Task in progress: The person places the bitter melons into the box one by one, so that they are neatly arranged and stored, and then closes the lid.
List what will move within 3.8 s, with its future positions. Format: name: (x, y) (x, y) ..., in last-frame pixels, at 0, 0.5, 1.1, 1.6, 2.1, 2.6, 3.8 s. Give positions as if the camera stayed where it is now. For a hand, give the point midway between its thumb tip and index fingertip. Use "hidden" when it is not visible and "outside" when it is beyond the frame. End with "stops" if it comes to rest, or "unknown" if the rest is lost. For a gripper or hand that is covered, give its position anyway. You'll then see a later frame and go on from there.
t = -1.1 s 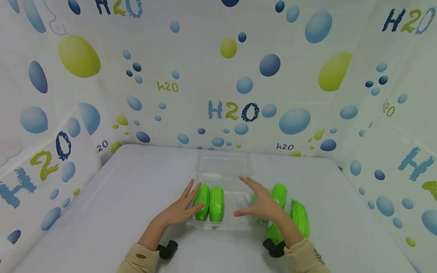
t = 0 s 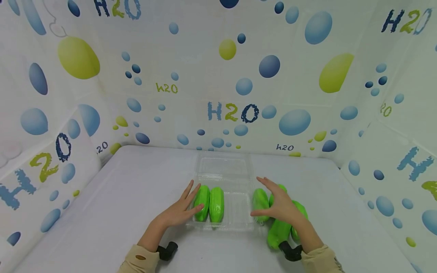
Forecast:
right hand: (248, 195) (257, 196) (269, 198) (278, 200) (284, 204) (286, 208) (287, 218)

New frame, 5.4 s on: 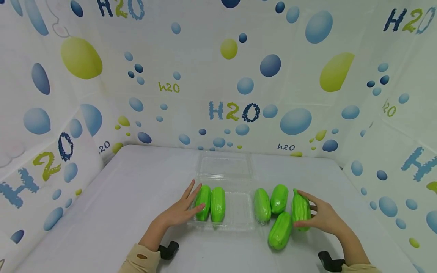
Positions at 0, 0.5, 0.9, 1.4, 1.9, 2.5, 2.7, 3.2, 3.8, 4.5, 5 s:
green ridged bitter melon: hidden (295, 207) (289, 204) (276, 202) (265, 199) (254, 198) (251, 197) (243, 198) (237, 200) (231, 204) (231, 205)

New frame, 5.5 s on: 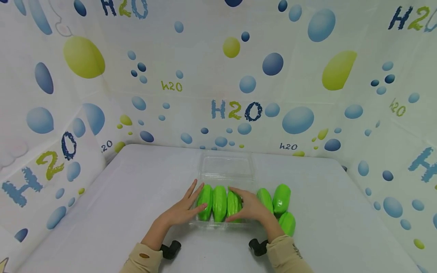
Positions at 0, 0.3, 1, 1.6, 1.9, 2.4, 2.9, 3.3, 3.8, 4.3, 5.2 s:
right hand: (222, 202) (221, 203) (222, 201) (226, 197) (229, 196) (236, 194) (246, 194) (253, 195) (262, 199) (272, 205) (279, 213)

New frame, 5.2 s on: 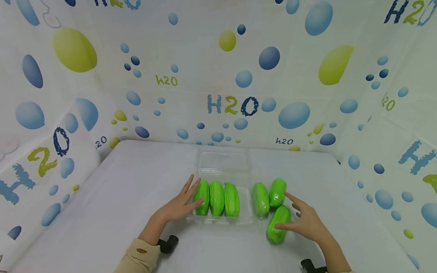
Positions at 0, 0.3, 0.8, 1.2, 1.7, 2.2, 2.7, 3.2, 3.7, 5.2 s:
green ridged bitter melon: (279, 224) (279, 224) (279, 224) (278, 225) (279, 225) (280, 225) (282, 220) (284, 213) (282, 207) (258, 195)
right hand: (274, 207) (273, 209) (272, 213) (270, 215) (270, 216) (271, 216) (275, 213) (278, 206) (277, 201) (251, 190)

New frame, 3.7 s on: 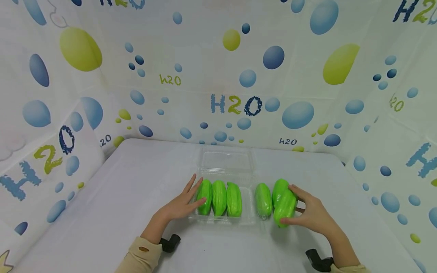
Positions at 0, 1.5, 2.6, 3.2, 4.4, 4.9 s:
green ridged bitter melon: (285, 209) (260, 195) (250, 198) stops
right hand: (280, 202) (253, 190) (240, 194) (238, 196) (253, 188) (260, 189)

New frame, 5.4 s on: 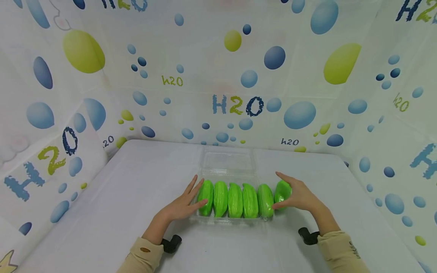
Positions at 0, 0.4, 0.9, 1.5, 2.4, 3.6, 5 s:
green ridged bitter melon: (282, 195) (282, 195) (282, 195) (282, 194) (285, 191) (266, 186) (228, 191)
right hand: (269, 189) (274, 189) (276, 190) (276, 193) (280, 188) (262, 184) (223, 188)

